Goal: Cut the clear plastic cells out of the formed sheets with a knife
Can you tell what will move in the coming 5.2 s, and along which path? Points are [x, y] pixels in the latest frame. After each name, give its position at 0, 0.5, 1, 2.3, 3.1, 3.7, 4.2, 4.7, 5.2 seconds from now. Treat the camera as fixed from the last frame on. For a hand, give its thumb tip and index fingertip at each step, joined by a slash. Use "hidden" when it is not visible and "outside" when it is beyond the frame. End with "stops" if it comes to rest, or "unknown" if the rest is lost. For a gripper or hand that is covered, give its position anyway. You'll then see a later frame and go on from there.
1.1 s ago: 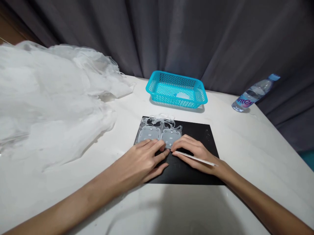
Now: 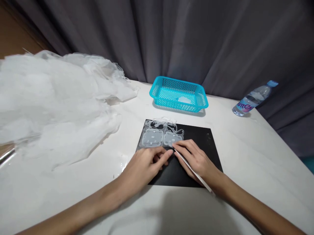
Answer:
white craft knife: [194, 172] [201, 160] [219, 140] [192, 175] [194, 162] [211, 129] [197, 99] [181, 152] [194, 134]
small clear plastic sheet remnant: [162, 131] [163, 131] [174, 135] [173, 133] [173, 141] [172, 144] [171, 144] [172, 142] [176, 143]
clear plastic cell: [172, 138] [176, 141] [182, 143] [168, 149] [158, 143] [188, 120] [192, 99] [186, 101] [186, 101]
clear plastic cell: [152, 137] [152, 137] [168, 140] hidden hidden [171, 146] [165, 145] [169, 144] [169, 149]
left hand: [173, 152]/[168, 163] [168, 157]/[169, 160] [176, 151]/[171, 135] [176, 149]/[176, 150] [165, 133]/[160, 130] [168, 148]/[169, 141] [166, 152]/[169, 133] [167, 151]/[168, 142] [165, 153]/[170, 153]
right hand: [178, 156]/[170, 147] [189, 140]/[184, 137] [194, 140]/[186, 140] [183, 151]/[177, 149] [185, 144]/[186, 143] [199, 113]/[198, 115] [200, 93]/[199, 94] [180, 138]/[176, 133] [190, 126]/[188, 128]

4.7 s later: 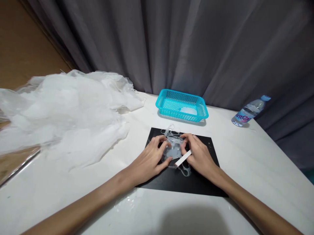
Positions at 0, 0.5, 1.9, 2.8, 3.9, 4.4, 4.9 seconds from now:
white craft knife: [184, 159] [196, 142] [186, 177] [186, 179] [210, 139] [205, 152] [203, 163]
small clear plastic sheet remnant: [176, 149] [180, 150] [177, 142] [178, 140] [173, 143] [174, 162] [168, 157]
clear plastic cell: [173, 149] [173, 154] [169, 152] [170, 147] [180, 145] [170, 150] [166, 148]
left hand: [171, 157]/[172, 148] [170, 158]/[174, 158] [166, 161]/[170, 155] [171, 156]/[163, 164] [173, 152]/[168, 134] [176, 149]/[171, 153] [172, 146]/[166, 150]
right hand: [183, 145]/[179, 140] [192, 134]/[190, 136] [171, 167]/[168, 169] [172, 160]/[168, 154] [186, 139]/[181, 141] [183, 142]/[180, 141] [179, 156]/[176, 157]

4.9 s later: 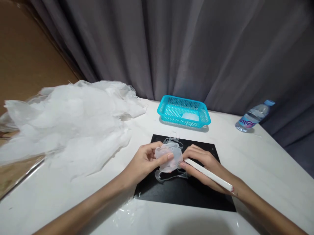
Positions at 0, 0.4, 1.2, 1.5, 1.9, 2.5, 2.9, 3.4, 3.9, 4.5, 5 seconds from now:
white craft knife: [208, 174] [206, 176] [218, 152] [194, 158] [259, 127] [230, 133] [209, 137] [206, 143] stops
small clear plastic sheet remnant: [171, 166] [174, 163] [190, 151] [177, 144] [226, 136] [244, 144] [262, 152] stops
clear plastic cell: [169, 157] [168, 166] [157, 146] [167, 158] [169, 161] [169, 112] [176, 113] [188, 116] [187, 116] [174, 118] [174, 118]
left hand: [175, 155]/[169, 159] [178, 163]/[173, 161] [159, 132]/[156, 136] [171, 144]/[170, 147] [168, 142]/[175, 148] [173, 113]/[174, 110] [179, 115]/[179, 110] [191, 118]/[190, 114] [190, 116]/[190, 112] [147, 115]/[146, 117] [127, 125]/[126, 125]
right hand: [182, 165]/[179, 167] [183, 159]/[178, 161] [201, 138]/[200, 141] [182, 150]/[183, 142] [237, 123]/[240, 128] unknown

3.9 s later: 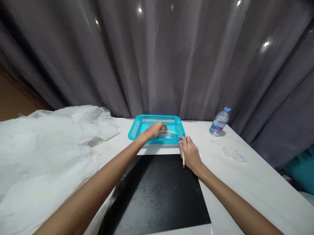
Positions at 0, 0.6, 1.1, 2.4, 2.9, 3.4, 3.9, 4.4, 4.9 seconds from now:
white craft knife: [184, 157] [184, 157] [184, 156] [186, 160] [177, 183] [176, 201] [193, 188] [197, 180] [197, 205]
clear plastic cell: [165, 133] [150, 137] stops
large formed clear plastic sheet: hidden hidden [90, 159] [102, 184] [133, 190] [138, 197] [146, 196] [149, 196] [152, 199]
left hand: [168, 132]/[168, 128] [118, 141]/[119, 142] [96, 155]/[97, 154] [120, 166]/[121, 172] [154, 209]/[160, 205] [126, 172]/[126, 163] [118, 155]/[116, 161] [127, 163]/[120, 159] [133, 160]/[130, 153]
right hand: [180, 142]/[179, 138] [178, 144]/[179, 139] [177, 144]/[181, 141] [180, 148]/[177, 142] [163, 172]/[160, 168] [162, 188]/[166, 185] [180, 178]/[183, 181] [178, 173]/[180, 169] [186, 185]/[184, 188]

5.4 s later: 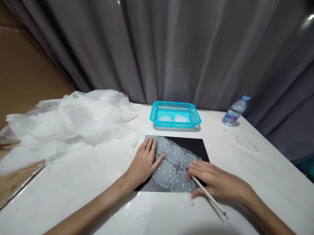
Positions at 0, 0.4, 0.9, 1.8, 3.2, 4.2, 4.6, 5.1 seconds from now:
white craft knife: [208, 195] [193, 219] [208, 201] [195, 165] [199, 157] [194, 158] [193, 156] [195, 159]
large formed clear plastic sheet: [168, 170] [165, 174] [165, 177] [163, 175] [164, 174] [166, 174] stops
left hand: [164, 156]/[156, 140] [167, 156]/[169, 143] [177, 156]/[180, 146] stops
right hand: [191, 200]/[191, 184] [169, 219]/[173, 213] [180, 184]/[167, 177] [184, 152]/[179, 150] [181, 152]/[182, 153] [180, 154]/[178, 154] [179, 153]/[178, 154] [182, 153]/[181, 154]

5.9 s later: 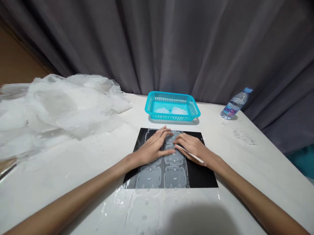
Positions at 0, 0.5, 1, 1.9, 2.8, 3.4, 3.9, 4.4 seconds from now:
white craft knife: [190, 155] [215, 119] [206, 132] [201, 137] [200, 143] [198, 152] [211, 137] [193, 152]
clear plastic cell: [174, 136] [178, 125] [173, 143] [173, 145] [171, 153] [171, 154] [172, 152] [170, 138]
left hand: [176, 152]/[175, 135] [177, 149]/[172, 121] [175, 142]/[172, 142] [176, 142]/[172, 144] [178, 148]/[173, 152] [178, 151]/[172, 155] [178, 146]/[173, 151] [174, 142]/[163, 136]
right hand: [175, 147]/[172, 146] [191, 122]/[188, 125] [186, 125]/[181, 130] [178, 135]/[178, 140] [179, 144]/[178, 148] [176, 148]/[178, 149] [187, 132]/[187, 137] [179, 142]/[177, 138]

